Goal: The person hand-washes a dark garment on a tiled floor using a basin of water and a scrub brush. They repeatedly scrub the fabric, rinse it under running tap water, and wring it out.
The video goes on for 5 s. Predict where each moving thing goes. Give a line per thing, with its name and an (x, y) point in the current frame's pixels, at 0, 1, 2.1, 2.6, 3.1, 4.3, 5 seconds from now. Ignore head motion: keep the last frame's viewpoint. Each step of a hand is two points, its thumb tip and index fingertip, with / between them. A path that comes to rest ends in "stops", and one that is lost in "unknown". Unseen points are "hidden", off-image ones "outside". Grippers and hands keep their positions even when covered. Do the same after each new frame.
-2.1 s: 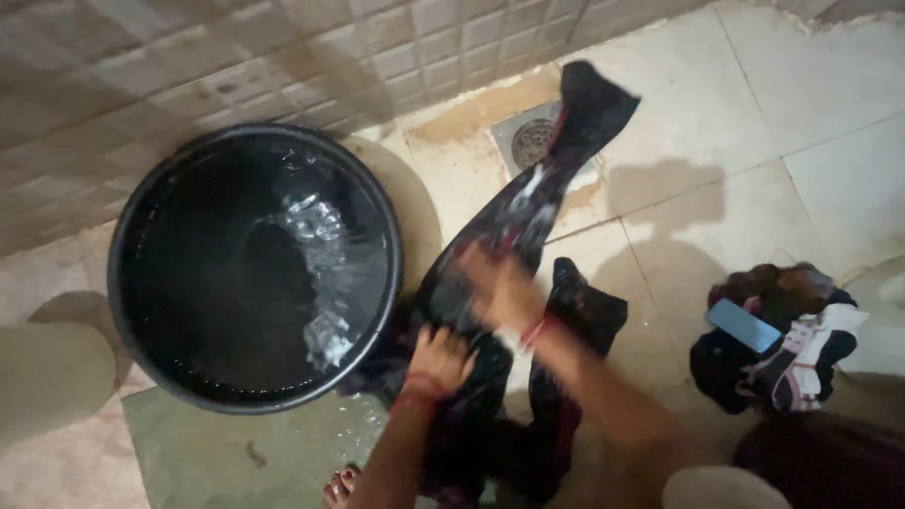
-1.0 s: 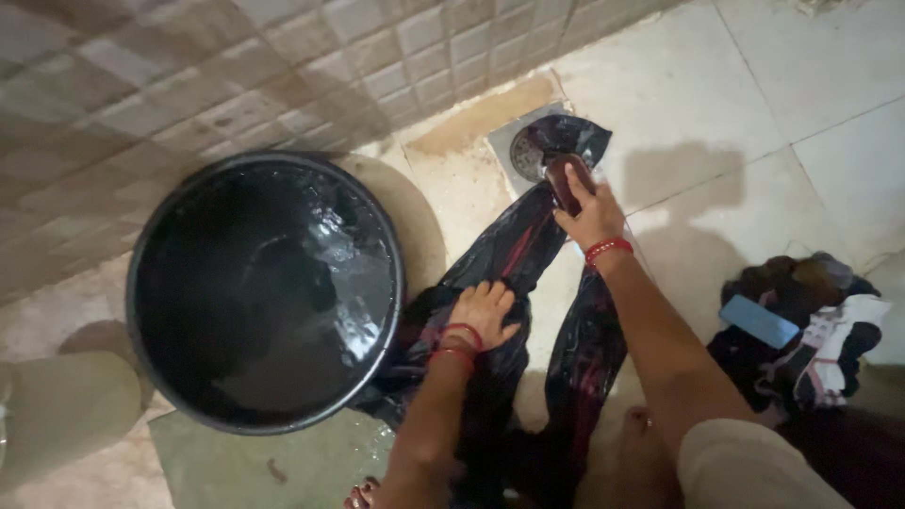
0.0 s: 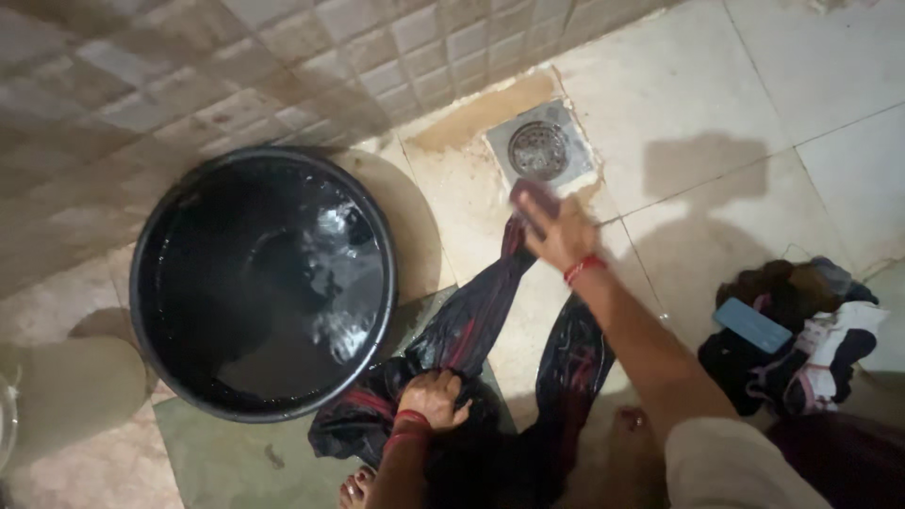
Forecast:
maroon scrub brush: (537, 208) (648, 252) stops
blue soap bar: (752, 327) (752, 327) (733, 322) (611, 299) (472, 274) (587, 254) (750, 278)
right hand: (539, 217)/(538, 197) (562, 202)/(555, 183) (742, 319)/(751, 306) (708, 324)/(717, 321) (469, 306)/(456, 279) (597, 248)/(609, 220) (465, 294)/(464, 275)

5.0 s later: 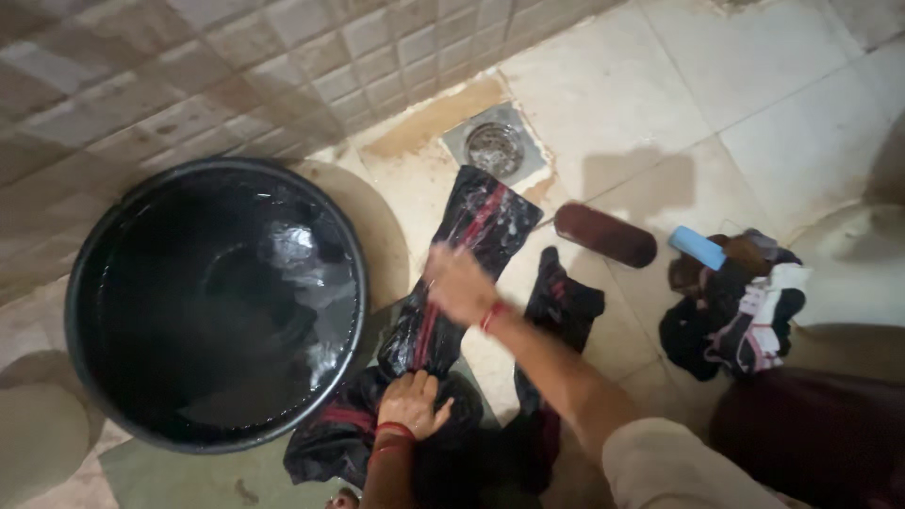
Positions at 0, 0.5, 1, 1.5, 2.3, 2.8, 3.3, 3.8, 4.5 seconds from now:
maroon scrub brush: (605, 235) (587, 223) (501, 192) (499, 183) (450, 255) (467, 259) (464, 250) (457, 252) (507, 191)
right hand: (435, 296)/(432, 277) (577, 241)/(573, 199) (475, 231)/(467, 202) (488, 222)/(490, 182) (455, 279)/(426, 250) (476, 284)/(445, 253) (468, 269)/(458, 248) (467, 277)/(443, 246) (510, 221)/(510, 174)

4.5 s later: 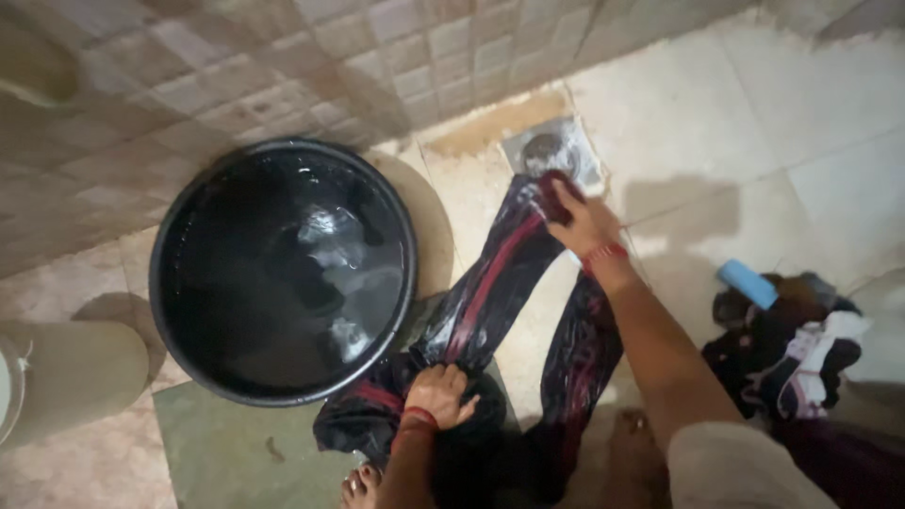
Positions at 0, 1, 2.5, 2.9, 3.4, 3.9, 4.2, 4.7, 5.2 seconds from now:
black pants with red stripes: (481, 389) (479, 389) (490, 391) (522, 240) (510, 262) (510, 262) (510, 262) (514, 257) (519, 252)
maroon scrub brush: (557, 198) (688, 277) (688, 277) (688, 277) (490, 267) (492, 244) (484, 247) (449, 304) (436, 343)
left hand: (477, 398)/(459, 386) (528, 301)/(537, 260) (518, 333)/(494, 304) (521, 308)/(507, 269) (349, 296)/(356, 285) (334, 269)/(363, 265) (358, 272)/(358, 278) (483, 416)/(475, 373) (487, 431)/(474, 396)
right hand: (555, 228)/(562, 181) (565, 337)/(567, 292) (524, 320)/(516, 309) (623, 229)/(649, 186) (513, 290)/(488, 250) (505, 279)/(487, 228) (496, 277)/(485, 224) (463, 346)/(453, 298) (442, 362)/(426, 320)

